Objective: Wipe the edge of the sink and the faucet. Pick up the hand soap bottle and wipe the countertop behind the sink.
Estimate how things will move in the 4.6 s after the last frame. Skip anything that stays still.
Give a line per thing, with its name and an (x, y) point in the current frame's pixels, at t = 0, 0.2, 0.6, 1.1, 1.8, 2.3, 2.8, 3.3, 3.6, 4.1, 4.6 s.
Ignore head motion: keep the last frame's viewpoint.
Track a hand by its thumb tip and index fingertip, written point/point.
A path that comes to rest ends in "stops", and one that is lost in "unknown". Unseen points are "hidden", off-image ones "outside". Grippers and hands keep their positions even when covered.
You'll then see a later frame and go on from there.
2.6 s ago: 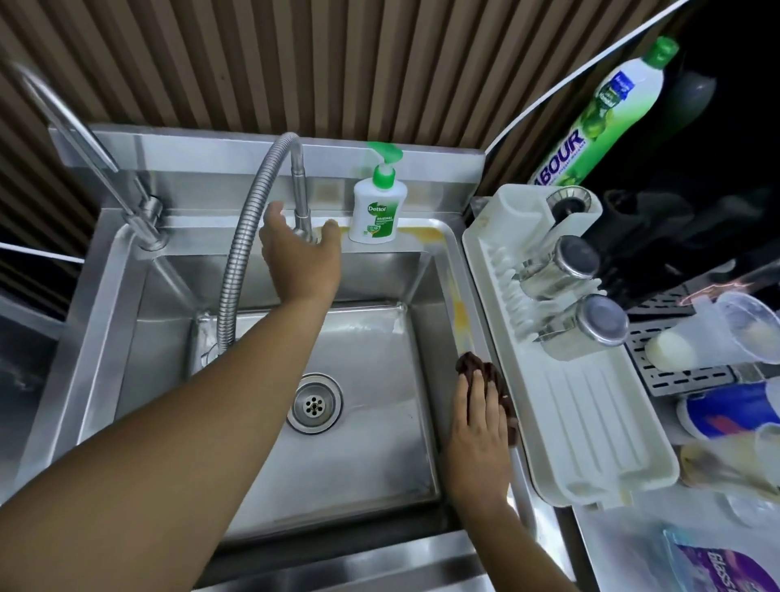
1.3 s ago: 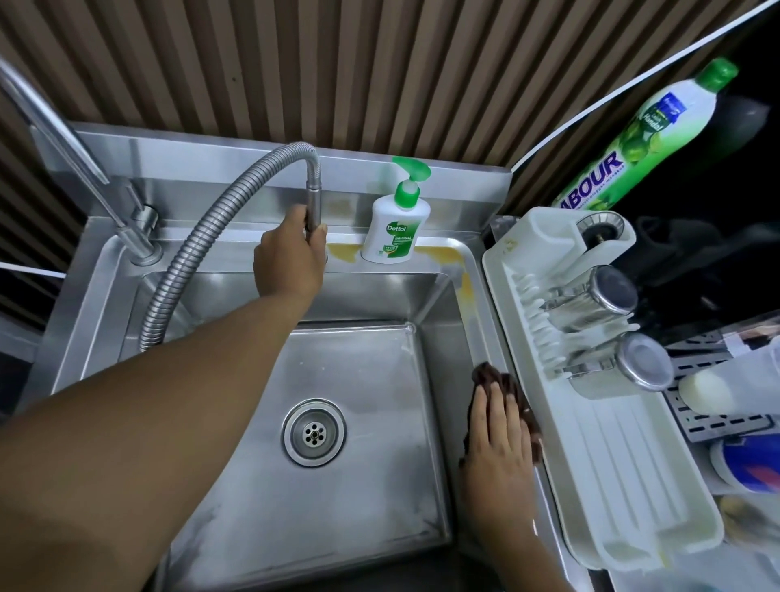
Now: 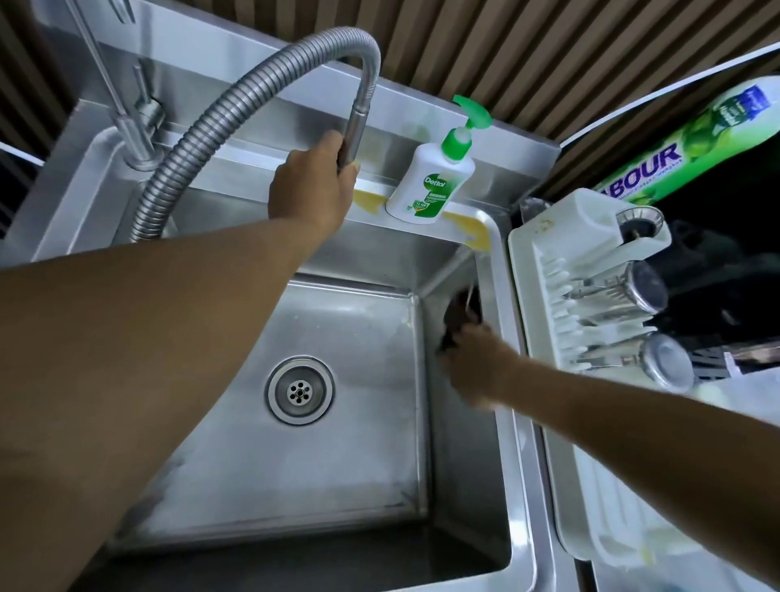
brown rag: (461, 317) (452, 356) (456, 407) (458, 343) (488, 257) (492, 290) (530, 196) (519, 142) (473, 127) (507, 144) (391, 183)
white hand soap bottle with green pump: (433, 178) (433, 178) (433, 178) (433, 178) (433, 178) (430, 177) (340, 190) (330, 193) (330, 200) stops
left hand: (352, 157)/(339, 159) (352, 157)/(339, 158) (352, 158)/(337, 158) (352, 161)/(336, 165) (370, 183)/(347, 150) (458, 185)/(438, 155) (367, 184)/(343, 162) (356, 186)/(332, 162) (358, 192)/(337, 168) (359, 194)/(337, 174) (355, 192)/(332, 170)
right hand: (466, 373)/(461, 357) (483, 402)/(475, 382) (473, 444)/(470, 427) (464, 389)/(460, 370) (480, 304)/(483, 274) (481, 335)/(484, 306) (521, 206)/(529, 191) (506, 170)/(528, 132) (431, 146)/(449, 88) (463, 168)/(488, 112) (367, 218)/(354, 184)

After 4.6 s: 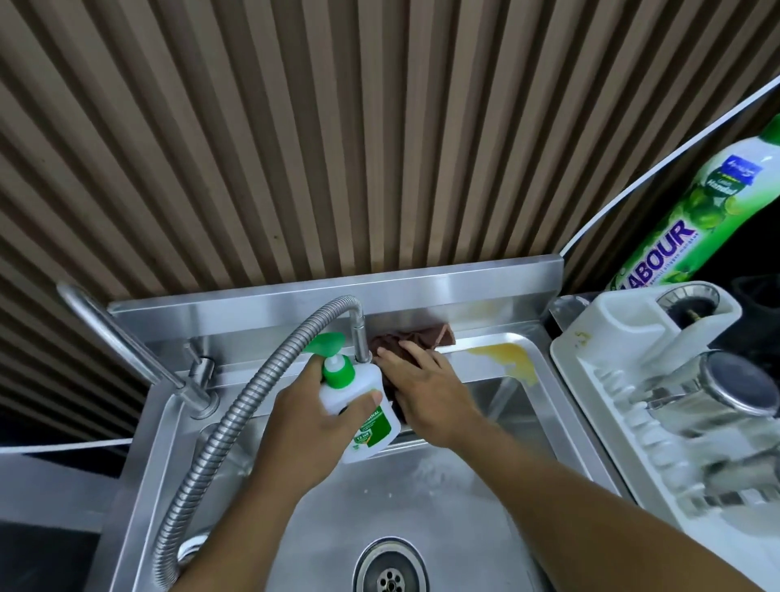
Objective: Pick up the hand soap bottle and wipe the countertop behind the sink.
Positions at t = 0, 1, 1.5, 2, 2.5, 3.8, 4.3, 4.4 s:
brown rag: (412, 348) (508, 343) (491, 358) (471, 363) (477, 347) (533, 359) (529, 359) (538, 381)
right hand: (399, 391)/(379, 359) (474, 345)/(519, 327) (493, 326)/(513, 326) (483, 348)/(512, 338) (440, 364)/(456, 338) (480, 375)/(526, 370) (484, 380)/(529, 364) (487, 406)/(532, 382)

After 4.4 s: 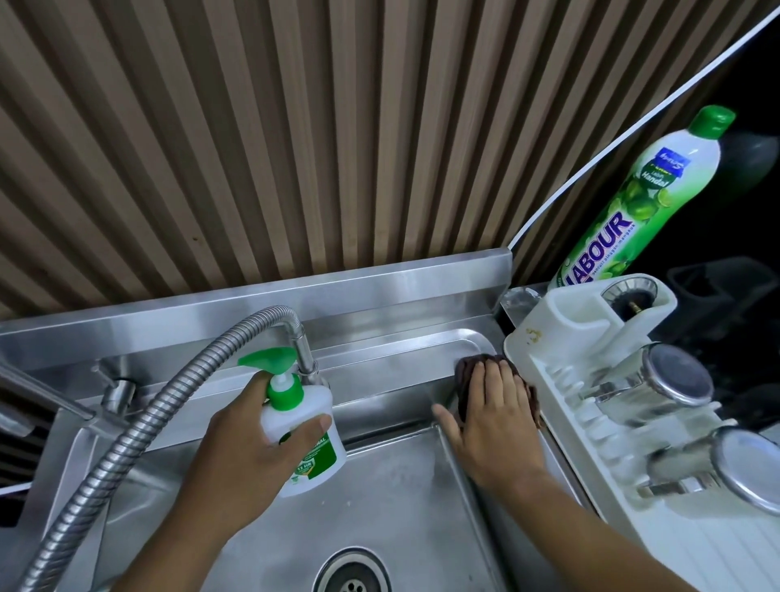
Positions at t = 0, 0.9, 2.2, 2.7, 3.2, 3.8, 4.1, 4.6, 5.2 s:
brown rag: (490, 377) (468, 347) (447, 366) (397, 360) (461, 335) (380, 365) (435, 354) (434, 349) (436, 342)
right hand: (441, 407)/(485, 378) (452, 372)/(481, 323) (449, 325)/(495, 315) (355, 376)/(386, 342) (438, 335)/(481, 323) (340, 387)/(360, 344) (414, 369)/(449, 341) (402, 344)/(443, 324) (431, 360)/(437, 335)

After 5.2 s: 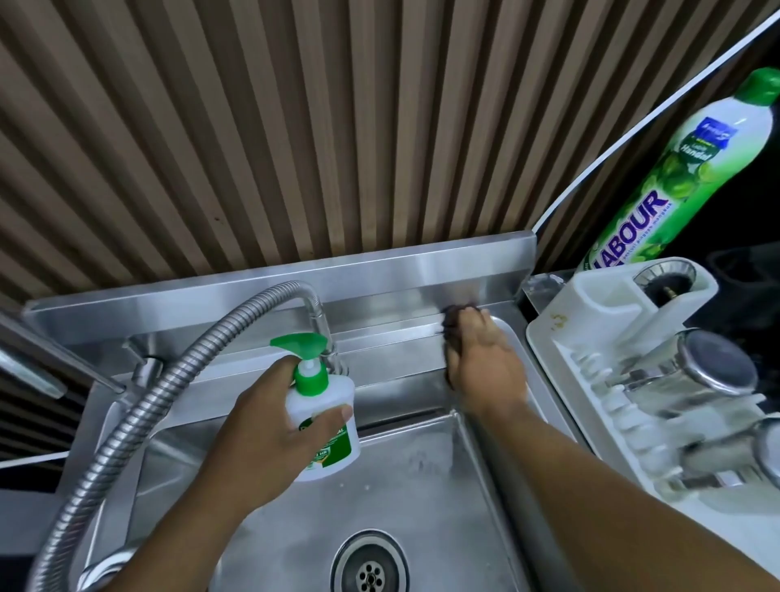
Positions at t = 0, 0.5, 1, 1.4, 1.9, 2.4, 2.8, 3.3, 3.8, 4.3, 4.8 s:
brown rag: (457, 327) (405, 402) (430, 393) (472, 364) (389, 351) (498, 332) (388, 354) (500, 331) (488, 326) (500, 345) (532, 400)
white hand soap bottle with green pump: (322, 419) (312, 418) (312, 423) (313, 420) (313, 422) (312, 424) (312, 423) (316, 424) (321, 424) (365, 384) (436, 325)
left hand: (346, 409)/(322, 382) (337, 410)/(313, 383) (337, 413)/(313, 388) (335, 412)/(316, 387) (338, 418)/(317, 386) (335, 418)/(317, 387) (337, 419)/(315, 386) (340, 418)/(319, 388) (347, 419)/(324, 390) (393, 390)/(365, 370) (464, 327)/(444, 299)
right hand: (451, 346)/(458, 320) (433, 392)/(427, 388) (464, 333)/(427, 348) (492, 346)/(486, 329) (346, 395)/(352, 352) (461, 309)/(504, 308) (348, 400)/(346, 357) (465, 310)/(511, 304) (452, 345)/(489, 315) (472, 364)/(492, 337) (510, 433)/(520, 402)

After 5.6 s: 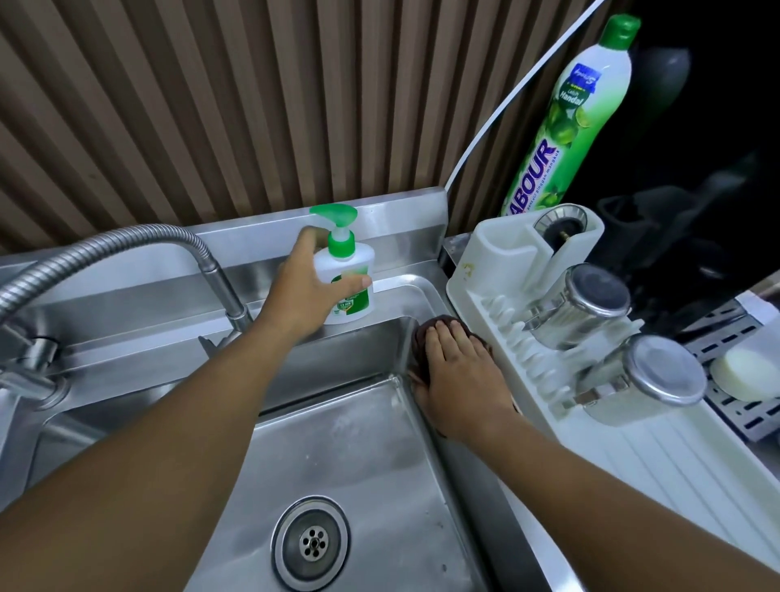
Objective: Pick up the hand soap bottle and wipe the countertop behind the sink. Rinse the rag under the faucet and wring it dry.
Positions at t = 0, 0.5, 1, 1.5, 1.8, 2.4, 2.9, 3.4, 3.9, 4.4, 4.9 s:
brown rag: (441, 342) (424, 347) (425, 344) (530, 526) outside outside outside hidden outside outside hidden
left hand: (370, 281)/(339, 244) (364, 295)/(315, 242) (429, 345)/(428, 331) (523, 541)/(542, 541) outside outside outside unknown
right hand: (412, 368)/(432, 325) (426, 323)/(415, 302) (435, 338)/(418, 309) outside/(529, 495) outside outside outside outside outside unknown

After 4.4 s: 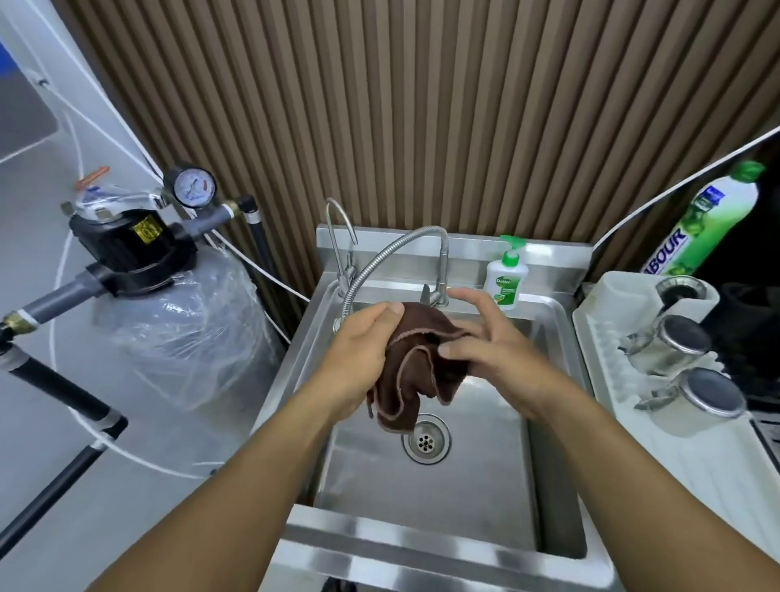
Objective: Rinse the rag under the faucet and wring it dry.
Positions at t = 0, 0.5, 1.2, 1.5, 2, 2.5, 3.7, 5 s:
brown rag: (414, 360) (436, 310) (432, 327) (446, 311) (439, 368) (430, 349) (424, 319) (405, 378)
left hand: (398, 303)/(419, 320) (393, 268)/(402, 288) (376, 278)/(367, 283) (359, 248)/(367, 261) (433, 294)/(429, 310) (469, 349)/(457, 334) (398, 267)/(402, 252) (391, 364)/(373, 301)
right hand: (438, 353)/(439, 309) (445, 260)/(447, 288) (476, 308)/(515, 306) (510, 281)/(538, 290) (484, 310)/(475, 316) (462, 308)/(438, 303) (470, 279)/(465, 269) (425, 368)/(458, 304)

